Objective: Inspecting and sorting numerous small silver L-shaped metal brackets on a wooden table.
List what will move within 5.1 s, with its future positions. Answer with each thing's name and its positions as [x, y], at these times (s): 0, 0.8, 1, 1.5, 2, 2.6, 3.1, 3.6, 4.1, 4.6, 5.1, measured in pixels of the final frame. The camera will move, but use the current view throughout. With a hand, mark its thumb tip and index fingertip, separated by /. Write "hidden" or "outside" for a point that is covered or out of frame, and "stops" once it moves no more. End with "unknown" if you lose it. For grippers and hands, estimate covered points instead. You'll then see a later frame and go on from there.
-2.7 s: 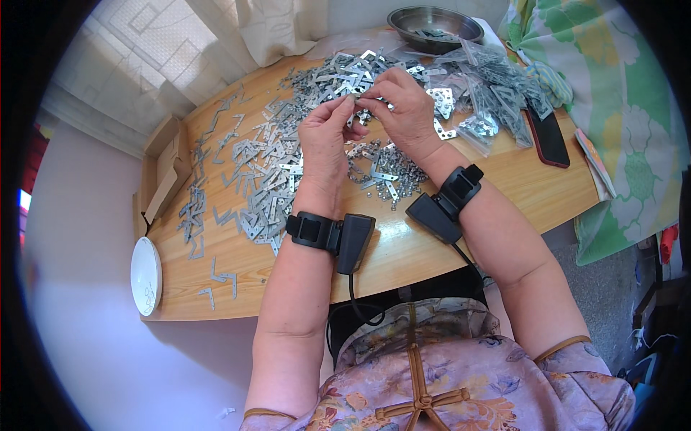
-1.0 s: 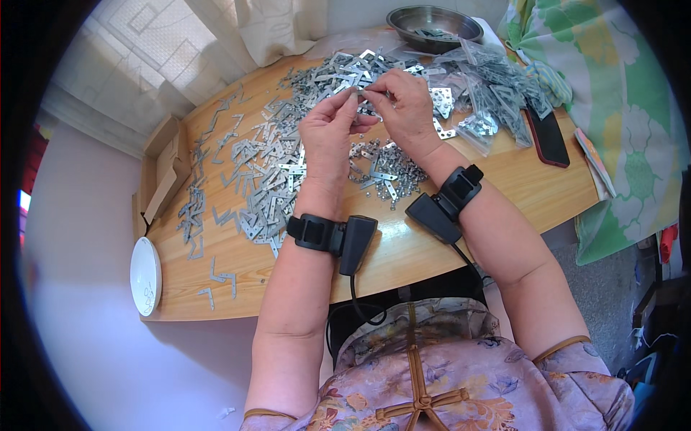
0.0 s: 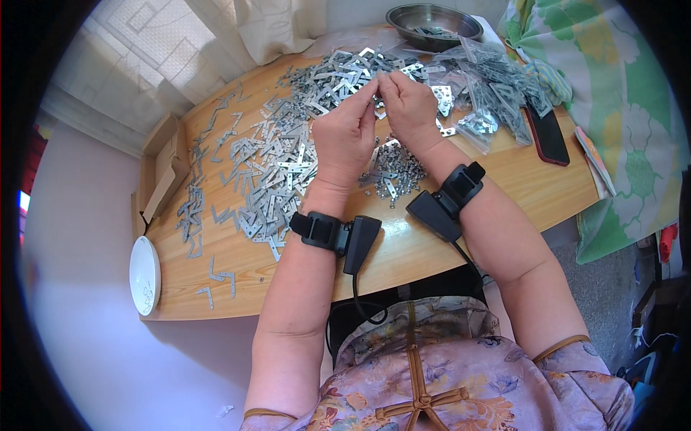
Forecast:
silver L-shaped metal bracket: [377, 84] [338, 95] [339, 96] [347, 94] [346, 99] [350, 94] stops
left hand: [371, 102]/[375, 79] [341, 97]/[335, 92] [342, 99]/[339, 92] [349, 100]/[347, 95] stops
right hand: [380, 77]/[386, 90] [379, 119]/[377, 118] [384, 128]/[378, 128] [378, 127]/[376, 124] [366, 105]/[369, 106] [368, 102]/[369, 98] stops

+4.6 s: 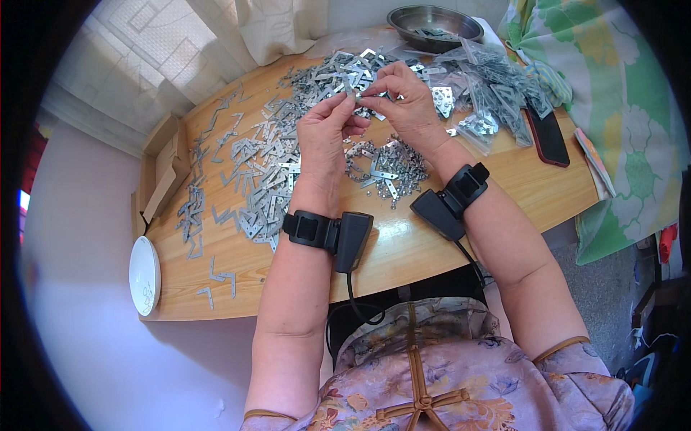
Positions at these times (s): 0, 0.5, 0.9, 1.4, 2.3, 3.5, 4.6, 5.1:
silver L-shaped metal bracket: [353, 94] [351, 95] [353, 96] [352, 94] [365, 89] [338, 107] [348, 99] [349, 98]
left hand: [350, 98]/[352, 93] [348, 99]/[352, 96] [349, 99]/[352, 97] [349, 99]/[352, 95] [364, 103]/[364, 94] [331, 99]/[328, 102] [339, 97]/[335, 99] [341, 97]/[339, 99]
right hand: [366, 102]/[369, 92] [367, 103]/[369, 95] [366, 103]/[369, 95] [367, 101]/[371, 93] [372, 82]/[366, 100] [361, 145]/[365, 137] [365, 103]/[366, 97] [367, 101]/[367, 96]

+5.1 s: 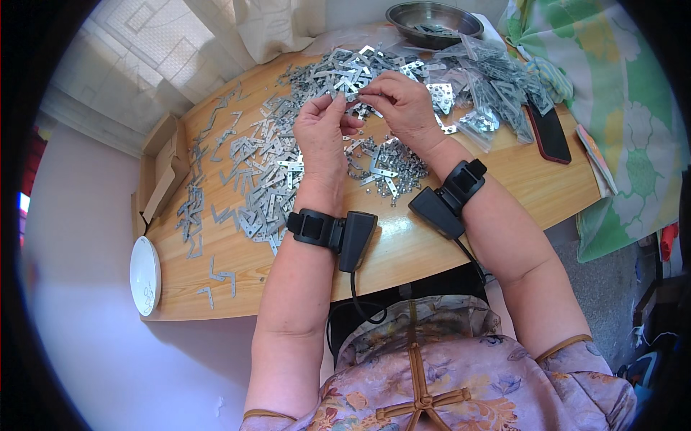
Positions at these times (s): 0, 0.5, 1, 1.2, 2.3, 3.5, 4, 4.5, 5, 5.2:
silver L-shaped metal bracket: [348, 95] [349, 95] [348, 94] [350, 94] [365, 89] [369, 91] [365, 94] [363, 95] [364, 95] [380, 89]
left hand: [340, 94]/[338, 96] [342, 94]/[339, 97] [341, 94]/[339, 96] [342, 92]/[339, 94] [367, 98]/[364, 95] [368, 101]/[366, 100] [364, 102]/[362, 103] [362, 100]/[360, 104] [352, 99]/[350, 100] [328, 107]/[328, 108]
right hand: [366, 98]/[366, 93] [367, 96]/[367, 93] [365, 97]/[365, 92] [364, 97]/[367, 90] [372, 82]/[368, 101] [376, 81]/[377, 102] [370, 86]/[374, 109] [372, 85]/[371, 106] [378, 81]/[376, 88] [377, 93]/[383, 100]

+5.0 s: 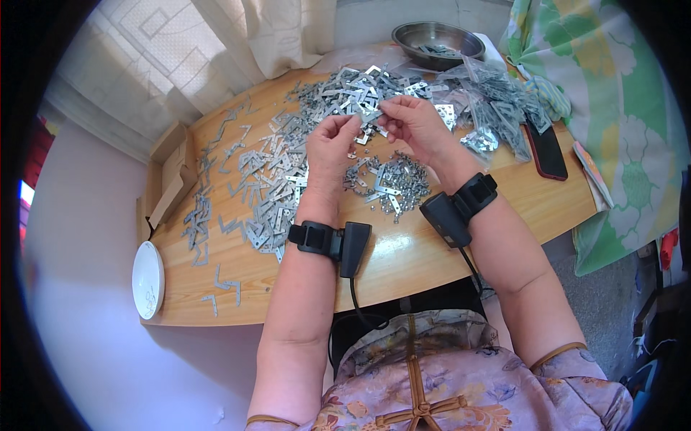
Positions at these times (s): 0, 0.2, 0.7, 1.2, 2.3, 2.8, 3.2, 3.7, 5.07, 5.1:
silver L-shaped metal bracket: [369, 115] [385, 109] hidden hidden hidden hidden hidden hidden hidden hidden
silver L-shaped metal bracket: hidden hidden hidden hidden [334, 147] [328, 144] [351, 127] [353, 123] [354, 129] [354, 129]
left hand: [358, 119]/[356, 120] [335, 126]/[334, 126] [329, 155]/[320, 137] [326, 159]/[321, 152] [327, 154]/[319, 152] [320, 146]/[314, 150] [344, 123]/[340, 128] [352, 119]/[356, 122] [344, 122]/[350, 124] [345, 122]/[350, 124]
right hand: [383, 102]/[381, 109] [382, 113]/[387, 120] [378, 127]/[370, 124] [376, 160]/[375, 151] [368, 140]/[368, 137] [360, 140]/[359, 140] [361, 128]/[364, 131] [370, 116]/[373, 117] [371, 126]/[372, 123] [370, 126]/[373, 124]

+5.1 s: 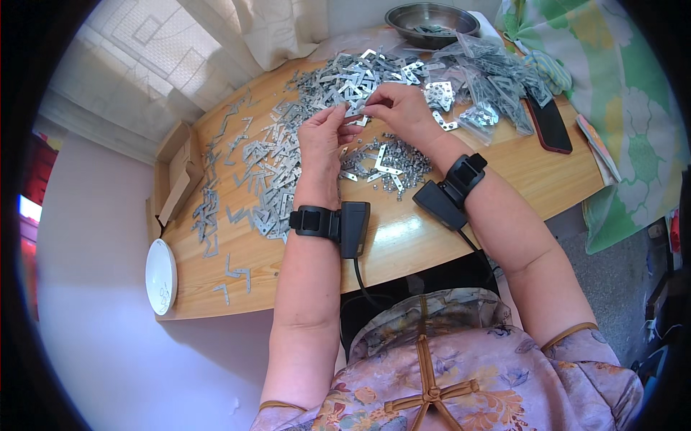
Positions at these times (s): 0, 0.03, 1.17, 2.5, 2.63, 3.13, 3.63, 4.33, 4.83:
silver L-shaped metal bracket: [353, 111] [353, 111] [354, 109] [354, 104] [353, 105] [353, 102] [360, 95] [374, 94] [362, 93]
left hand: [343, 105]/[348, 106] [343, 105]/[348, 107] [344, 105]/[349, 104] [346, 101]/[350, 101] [346, 102]/[350, 101] [345, 100]/[350, 101] [358, 101]/[359, 96] [376, 106]/[374, 98] [362, 99]/[363, 100]
right hand: [369, 107]/[370, 104] [369, 108]/[371, 105] [364, 115]/[371, 109] [364, 114]/[373, 109] [363, 115]/[372, 110] [361, 108]/[363, 102] [367, 94]/[373, 101] [379, 82]/[371, 99] [368, 85]/[374, 107]

